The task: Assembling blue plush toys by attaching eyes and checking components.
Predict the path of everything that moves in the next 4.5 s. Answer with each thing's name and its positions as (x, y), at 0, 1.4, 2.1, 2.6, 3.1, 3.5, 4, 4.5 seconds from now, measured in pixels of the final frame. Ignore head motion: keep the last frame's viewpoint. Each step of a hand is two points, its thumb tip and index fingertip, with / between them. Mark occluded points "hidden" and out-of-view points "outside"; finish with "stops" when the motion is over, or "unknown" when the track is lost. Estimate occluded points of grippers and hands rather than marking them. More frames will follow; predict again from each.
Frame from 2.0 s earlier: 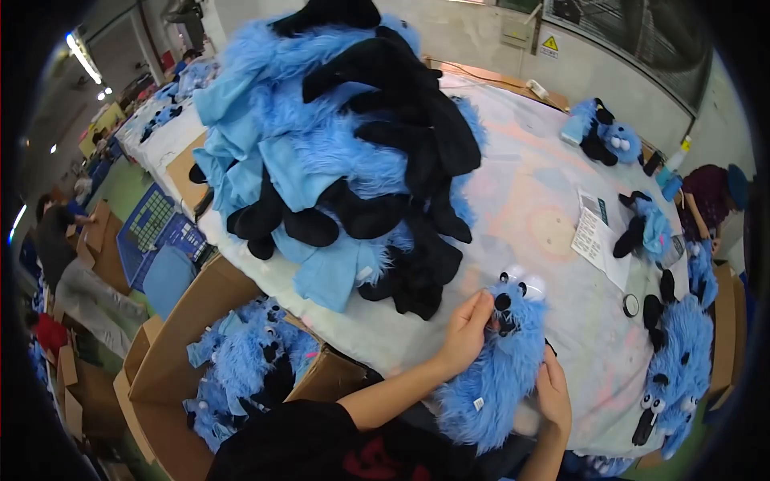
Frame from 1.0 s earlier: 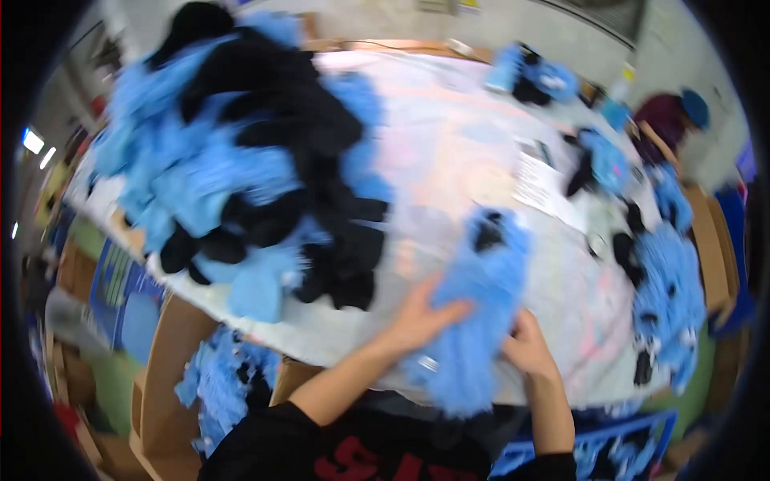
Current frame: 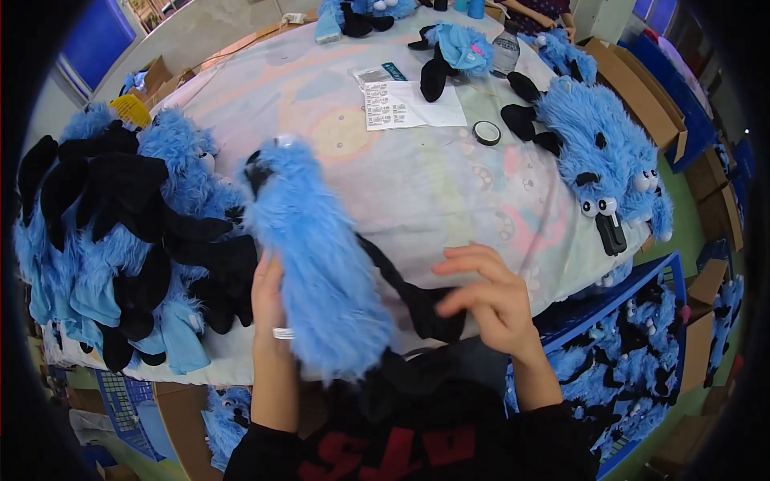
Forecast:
blue furry plush toy with black limbs: (313, 265) (390, 241) (385, 258) (382, 260) (367, 256) (352, 264) (357, 275) (358, 260)
left hand: (280, 249)/(292, 231) (308, 328)/(318, 330) (358, 356)/(357, 339) (374, 369)/(370, 340) (359, 344)/(357, 318) (351, 320)/(335, 289) (286, 353)/(285, 336) (282, 345)/(289, 334)
right hand: (460, 305)/(446, 298) (403, 245)/(405, 235) (425, 325)/(410, 303) (390, 320)/(388, 292) (341, 346)/(326, 303) (354, 319)/(338, 251) (477, 272)/(470, 243) (406, 261)/(394, 259)

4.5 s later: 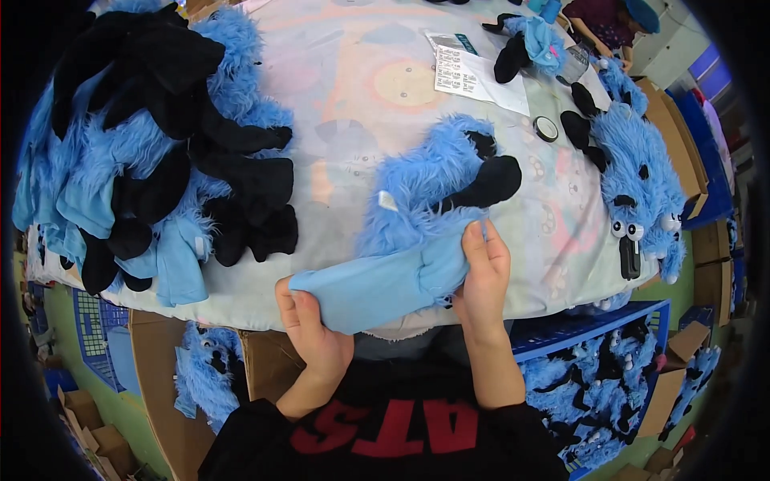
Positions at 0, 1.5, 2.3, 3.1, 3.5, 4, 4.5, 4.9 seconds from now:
blue furry plush toy with black limbs: (415, 210) (404, 216) (404, 212) (407, 199) (408, 194) (403, 194) (395, 203) (396, 207)
left hand: (303, 290)/(313, 278) (419, 382)/(422, 374) (479, 422)/(482, 422) (396, 267)/(396, 249) (387, 277)/(396, 272) (372, 346)/(368, 344) (363, 324)/(353, 303) (324, 324)/(318, 320)
right hand: (464, 225)/(449, 219) (438, 220)/(421, 212) (436, 217)/(418, 214) (424, 249)/(435, 211) (433, 231)/(439, 205) (426, 236)/(439, 199) (377, 331)/(384, 251) (407, 309)/(427, 294)

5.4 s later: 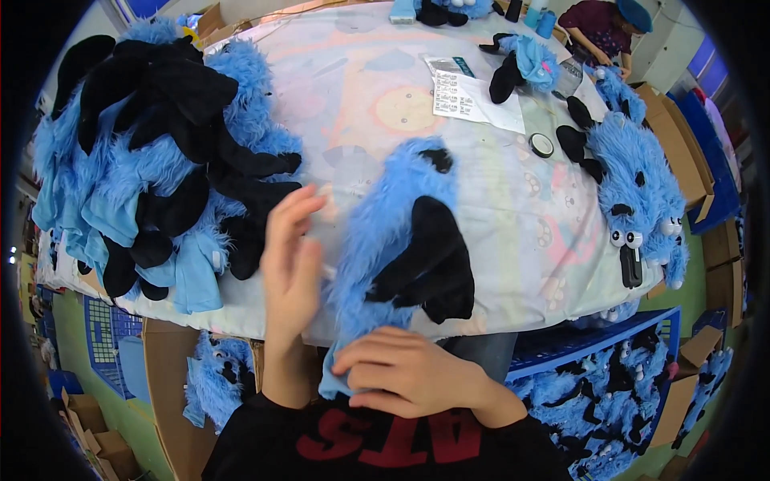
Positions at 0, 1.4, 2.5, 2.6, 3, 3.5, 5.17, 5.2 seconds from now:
blue furry plush toy with black limbs: (391, 247) (190, 391) hidden hidden hidden hidden hidden hidden
blue furry plush toy with black limbs: hidden hidden (491, 383) (493, 381) (491, 390) (511, 398) (371, 361) (371, 358)
left hand: (323, 240)/(322, 201) (168, 327)/(146, 313) (259, 301)/(252, 301) (256, 305)/(249, 304) (244, 325)/(244, 328) (385, 312)/(396, 309) (312, 315)/(350, 268) (306, 308)/(343, 260)
right hand: (356, 389)/(366, 384) (426, 324)/(414, 299) (500, 386)/(509, 381) (504, 381)/(513, 376) (499, 392)/(499, 393) (515, 397)/(517, 393) (405, 398)/(411, 325) (407, 413)/(412, 341)

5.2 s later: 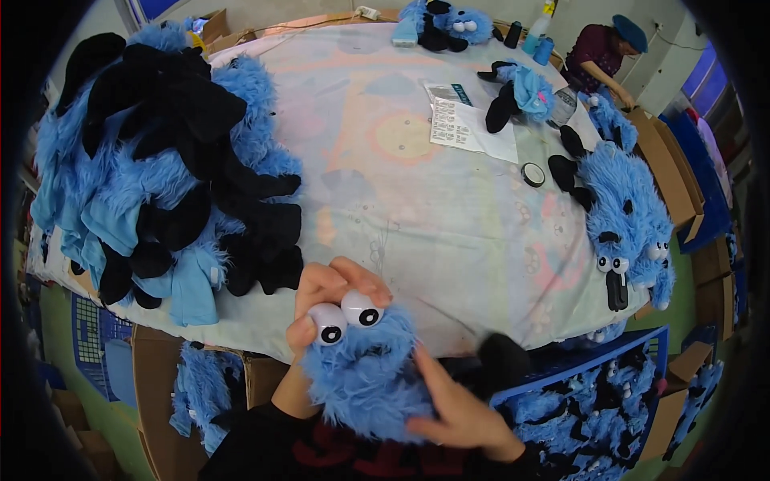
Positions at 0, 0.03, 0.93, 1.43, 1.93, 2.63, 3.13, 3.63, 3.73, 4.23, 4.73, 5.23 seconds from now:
blue furry plush toy with black limbs: (367, 379) (366, 376) (400, 347) (397, 348) (396, 352) (390, 349) (390, 343) (390, 340) (390, 334) (397, 332) (392, 326) (396, 336)
left hand: (313, 334)/(351, 291) (307, 328)/(345, 284) (385, 295)/(385, 264) (387, 311)/(375, 286) (385, 315)/(378, 299) (381, 319)/(371, 298) (379, 321)/(374, 290) (378, 297)/(363, 267) (374, 293)/(360, 264) (404, 308)/(400, 283) (393, 295)/(370, 271) (377, 270)/(380, 272)
right hand: (397, 414)/(404, 346) (399, 428)/(405, 361) (402, 287)/(428, 236) (398, 303)/(411, 282) (393, 313)/(417, 296) (403, 310)/(407, 291) (402, 303)/(406, 278) (396, 297)/(413, 260) (394, 297)/(411, 256) (408, 273)/(422, 243) (408, 263)/(428, 226) (401, 290)/(431, 231)

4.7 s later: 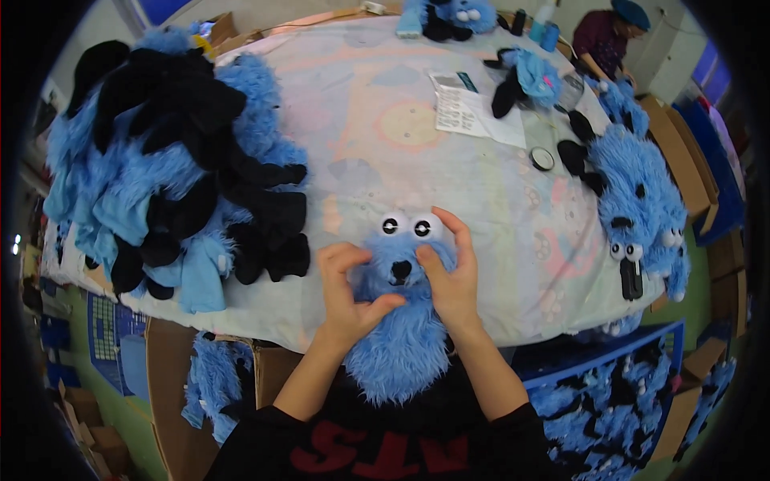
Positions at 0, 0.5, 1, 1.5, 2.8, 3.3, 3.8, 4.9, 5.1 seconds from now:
blue furry plush toy with black limbs: (399, 315) (403, 326) (399, 320) (384, 315) (377, 320) (379, 335) (384, 335) (380, 326) (384, 325)
left hand: (400, 282)/(376, 259) (385, 258)/(388, 260) (379, 256)/(385, 259) (351, 261)/(354, 269) (354, 275)/(351, 270) (364, 302)/(362, 283) (364, 286)/(361, 265) (379, 301)/(354, 264) (384, 312)/(357, 259)
right hand: (416, 251)/(436, 214) (408, 277)/(438, 218) (414, 278)/(430, 214) (381, 278)/(379, 217) (375, 296)/(384, 293) (377, 311)/(379, 314) (379, 314)/(380, 315) (405, 287)/(406, 280) (415, 272)/(417, 258)

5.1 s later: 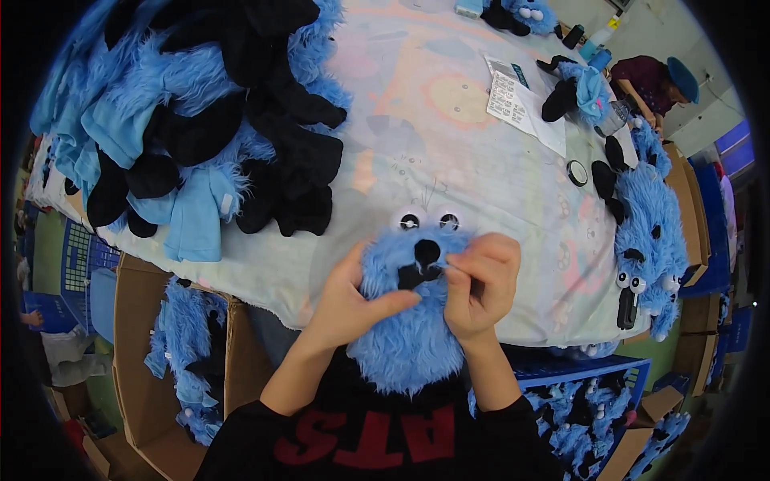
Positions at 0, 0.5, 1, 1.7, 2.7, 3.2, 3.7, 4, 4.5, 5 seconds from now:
blue furry plush toy with black limbs: (409, 307) (360, 269) (349, 263) (459, 227) (457, 235) (398, 249) (416, 250) (406, 223) (407, 221) (422, 211)
left hand: (410, 291)/(386, 226) (318, 227)/(318, 205) (291, 224)/(308, 206) (345, 303)/(359, 274) (353, 294)/(361, 284) (348, 321)/(354, 303) (366, 320)/(385, 295) (364, 279)/(371, 257) (372, 302)/(380, 290) (389, 285)/(399, 273)
right hand: (455, 254)/(465, 240) (470, 329)/(450, 303) (466, 354)/(454, 322) (474, 234)/(476, 203) (475, 230)/(473, 198) (489, 223)/(535, 184) (423, 297)/(431, 270) (405, 237)/(408, 224) (395, 258)/(402, 255) (405, 249)/(413, 230)

